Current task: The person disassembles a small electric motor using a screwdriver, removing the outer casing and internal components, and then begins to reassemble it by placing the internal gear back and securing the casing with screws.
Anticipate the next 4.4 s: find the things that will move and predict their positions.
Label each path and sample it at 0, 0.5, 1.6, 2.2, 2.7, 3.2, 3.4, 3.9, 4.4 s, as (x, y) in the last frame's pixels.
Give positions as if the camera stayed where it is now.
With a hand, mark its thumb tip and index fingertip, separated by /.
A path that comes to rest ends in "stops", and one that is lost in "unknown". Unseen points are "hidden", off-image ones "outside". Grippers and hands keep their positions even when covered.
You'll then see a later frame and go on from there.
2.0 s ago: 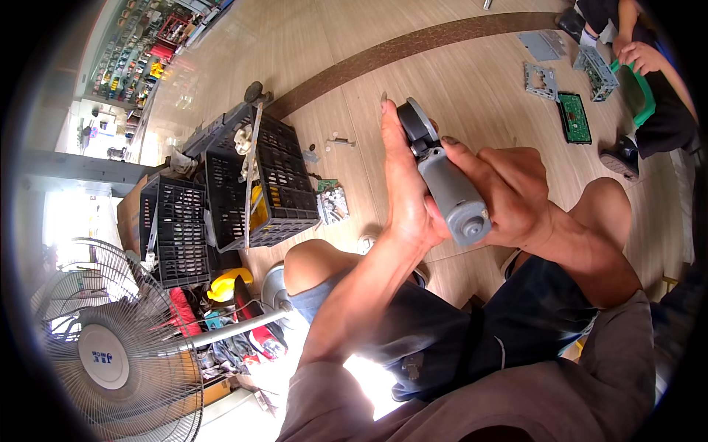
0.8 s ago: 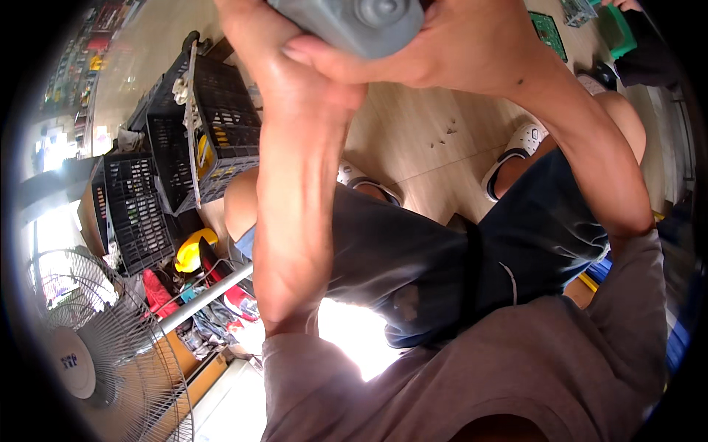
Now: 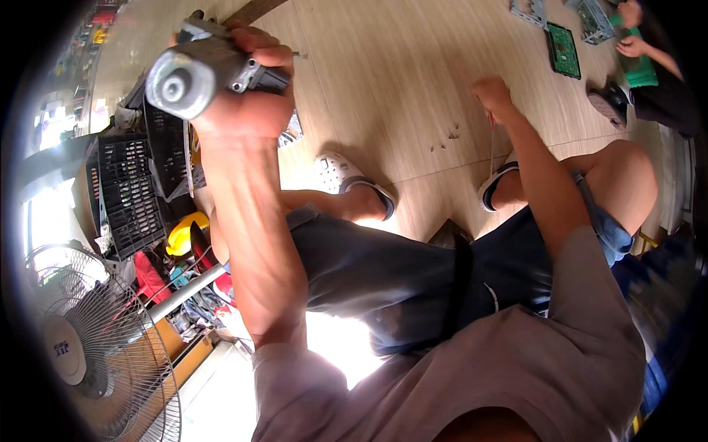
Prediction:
gray electric motor with black gearbox: (212, 64) (262, 60) (364, 42) (404, 64) (414, 65) (416, 65) (419, 57) (420, 59) (420, 65)
red-handled screwdriver: (491, 130) (481, 168) (473, 61) (517, 94) (515, 85) (495, 28) (498, 31) (497, 44) hidden
small metal screw: hidden (449, 138) hidden (419, 44) (418, 35) (420, 34) (425, 31) (424, 32) hidden
left hand: (192, 29)/(234, 19) (222, 19)/(285, 11) outside/(338, 8) outside/(377, 12) outside/(399, 10) outside/(375, 5) outside/(371, 0) outside/(371, 5) outside/(387, 21)
right hand: (472, 86)/(476, 93) (452, 131)/(453, 126) (437, 10)/(439, 11) (438, 46)/(432, 39) (439, 39)/(427, 31) (447, 41)/(437, 36) (452, 40)/(445, 36) (446, 37)/(444, 35) (441, 35)/(453, 46)

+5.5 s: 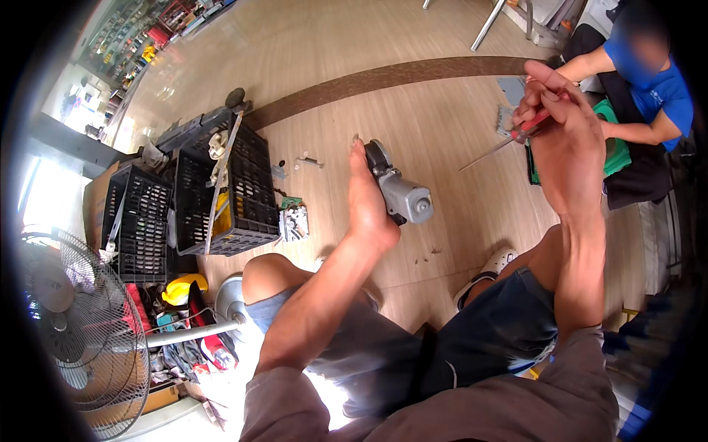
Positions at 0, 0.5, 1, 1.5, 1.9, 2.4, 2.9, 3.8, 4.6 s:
gray electric motor with black gearbox: (394, 185) (376, 177) (371, 180) (374, 180) (372, 180) (376, 179) (374, 177) stops
red-handled screwdriver: (513, 137) (490, 143) (463, 217) (463, 211) (461, 211) (463, 215) (468, 217) (466, 215) (455, 197)
left hand: (352, 141)/(382, 161) (335, 133)/(371, 153) (329, 135)/(367, 155) (330, 132)/(368, 152) (329, 131)/(364, 150) (328, 130)/(361, 145) (326, 129)/(361, 149) (322, 129)/(358, 149) (317, 129)/(354, 142)
right hand: (552, 85)/(528, 71) (533, 193)/(543, 148) (519, 329)/(538, 256) (510, 315)/(532, 245) (505, 304)/(530, 244) (492, 264)/(518, 244) (495, 279)/(525, 255) (507, 255)/(521, 252) (500, 236)/(531, 209)

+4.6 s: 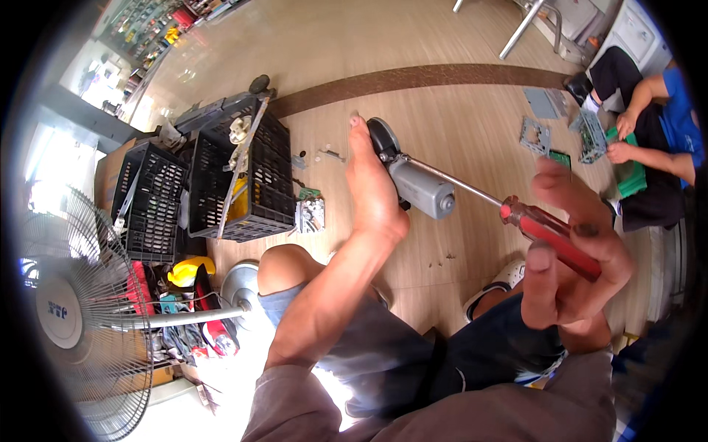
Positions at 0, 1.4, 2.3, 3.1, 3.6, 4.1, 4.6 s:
gray electric motor with black gearbox: (404, 172) (344, 148) (327, 151) (331, 158) (311, 158) (316, 159) (328, 158)
red-handled screwdriver: (504, 206) (495, 168) (461, 190) (453, 205) (439, 196) (438, 207) (438, 207)
small metal screw: (406, 157) (352, 137) (334, 140) (336, 147) (321, 150) (325, 152) hidden
left hand: (354, 119)/(389, 137) (268, 113)/(301, 119) (257, 104)/(287, 113) (265, 104)/(292, 118) (243, 115)/(277, 111) (256, 115)/(286, 126) (275, 112)/(298, 124)
right hand: (541, 249)/(577, 226) (537, 181)/(546, 165) (481, 212)/(496, 181) (473, 215)/(471, 222) (454, 213)/(457, 203) (443, 228)/(450, 208) (446, 219)/(445, 208)

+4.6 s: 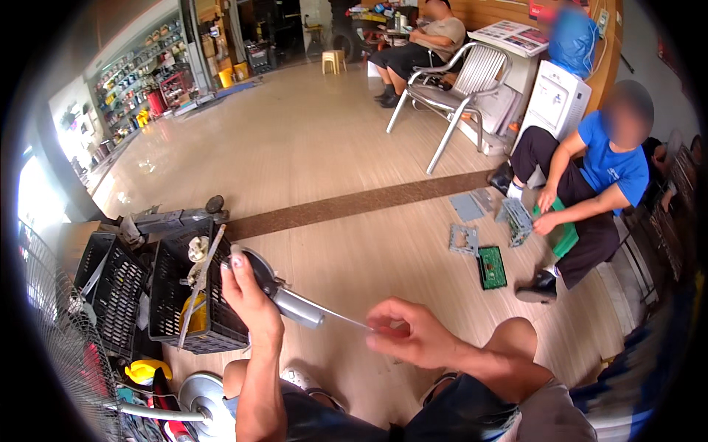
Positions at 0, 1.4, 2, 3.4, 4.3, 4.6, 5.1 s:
gray electric motor with black gearbox: (277, 293) (285, 294) (289, 295) (350, 299) (356, 281) (354, 293) (318, 280)
red-handled screwdriver: (363, 325) (358, 321) (360, 320) (378, 289) (419, 269) (410, 277) (409, 300)
left hand: (236, 255)/(252, 265) (244, 247)/(260, 261) (248, 247)/(263, 260) (335, 267)/(351, 275) (300, 258)/(318, 259) (346, 268)/(353, 271) (320, 259)/(324, 263)
right hand: (369, 333)/(369, 324) (371, 335)/(370, 316) (377, 334)/(369, 315) (389, 307)/(373, 281) (378, 294)/(389, 276) (378, 285)/(381, 290) (403, 294)/(401, 305)

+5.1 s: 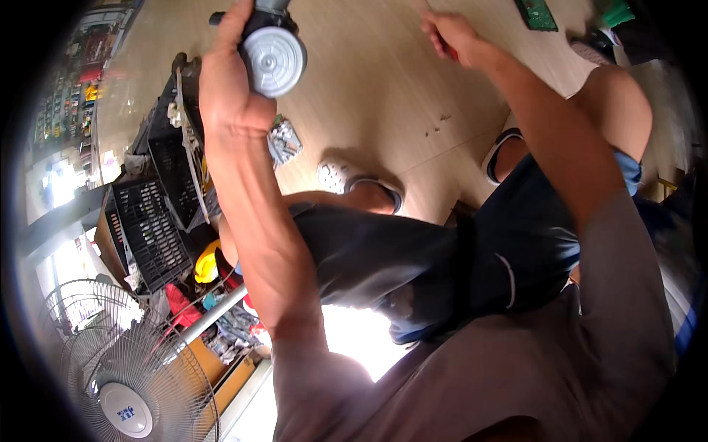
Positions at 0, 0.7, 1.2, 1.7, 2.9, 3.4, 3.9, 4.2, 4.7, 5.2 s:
gray electric motor with black gearbox: (270, 24) (260, 47) (283, 46) (316, 3) (306, 10) (231, 15) (239, 41) (261, 41) (273, 48) (280, 48)
red-handled screwdriver: (438, 33) (429, 129) (429, 132) outside outside outside outside outside outside (377, 3)
small metal screw: hidden hidden hidden hidden (348, 12) outside (292, 34) (287, 39) (300, 48) (300, 48)
left hand: outside/(271, 1) (217, 27)/(244, 20) (235, 18)/(268, 13) outside (271, 4)/outside (175, 29)/outside (204, 24)/outside (218, 14)/outside (220, 18)/outside (237, 19)/outside
right hand: (427, 27)/(429, 42) (427, 137)/(429, 132) (424, 135)/(428, 133) outside (367, 12)/outside outside (319, 33)/(305, 14) (312, 30)/(299, 16) (321, 43)/(311, 28) (308, 40)/(336, 36)

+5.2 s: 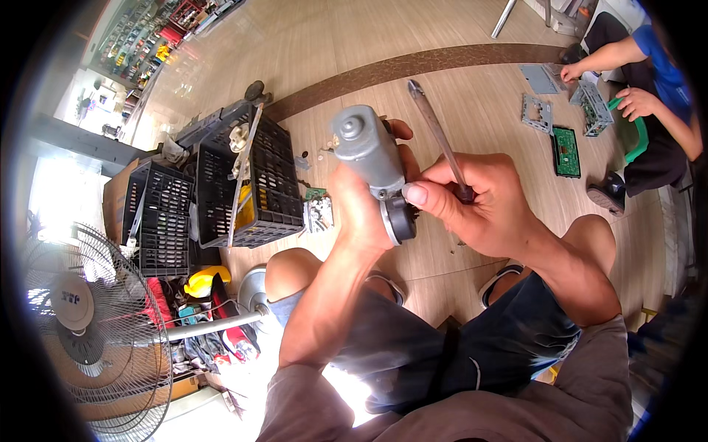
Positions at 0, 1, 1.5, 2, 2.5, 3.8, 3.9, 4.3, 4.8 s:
gray electric motor with black gearbox: (381, 176) (381, 174) (383, 175) (356, 164) (296, 169) (351, 169) (350, 173) stops
red-handled screwdriver: (460, 183) (458, 180) (447, 176) (445, 125) (470, 246) (477, 199) (472, 206) (476, 205) (469, 212)
left hand: (359, 134)/(396, 131) (358, 133)/(398, 134) (363, 134)/(401, 135) (340, 130)/(387, 136) (292, 155)/(327, 138) (330, 127)/(377, 128) (334, 130)/(380, 129) (335, 127)/(379, 125) (335, 127)/(376, 133)
right hand: (412, 195)/(425, 191) (418, 192)/(416, 186) (417, 193)/(422, 193) (419, 127)/(431, 140) (457, 248)/(459, 249) (439, 203)/(431, 188) (434, 219)/(427, 205) (440, 210)/(435, 198) (439, 215)/(436, 203)

